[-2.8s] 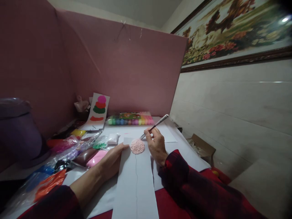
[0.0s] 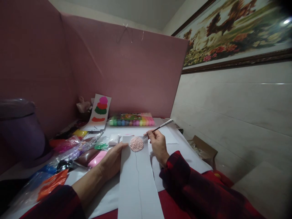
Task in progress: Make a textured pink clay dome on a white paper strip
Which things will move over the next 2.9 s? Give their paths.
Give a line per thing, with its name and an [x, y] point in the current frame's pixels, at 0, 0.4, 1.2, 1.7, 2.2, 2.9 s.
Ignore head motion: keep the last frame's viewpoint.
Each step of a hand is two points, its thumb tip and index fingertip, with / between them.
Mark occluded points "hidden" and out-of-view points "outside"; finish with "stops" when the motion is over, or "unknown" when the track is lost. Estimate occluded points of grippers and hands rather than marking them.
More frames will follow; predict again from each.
left hand: [131, 144]/[137, 138] [133, 143]/[139, 139] [135, 145]/[141, 143] [134, 145]/[140, 142] [134, 145]/[140, 142] [128, 141]/[136, 140]

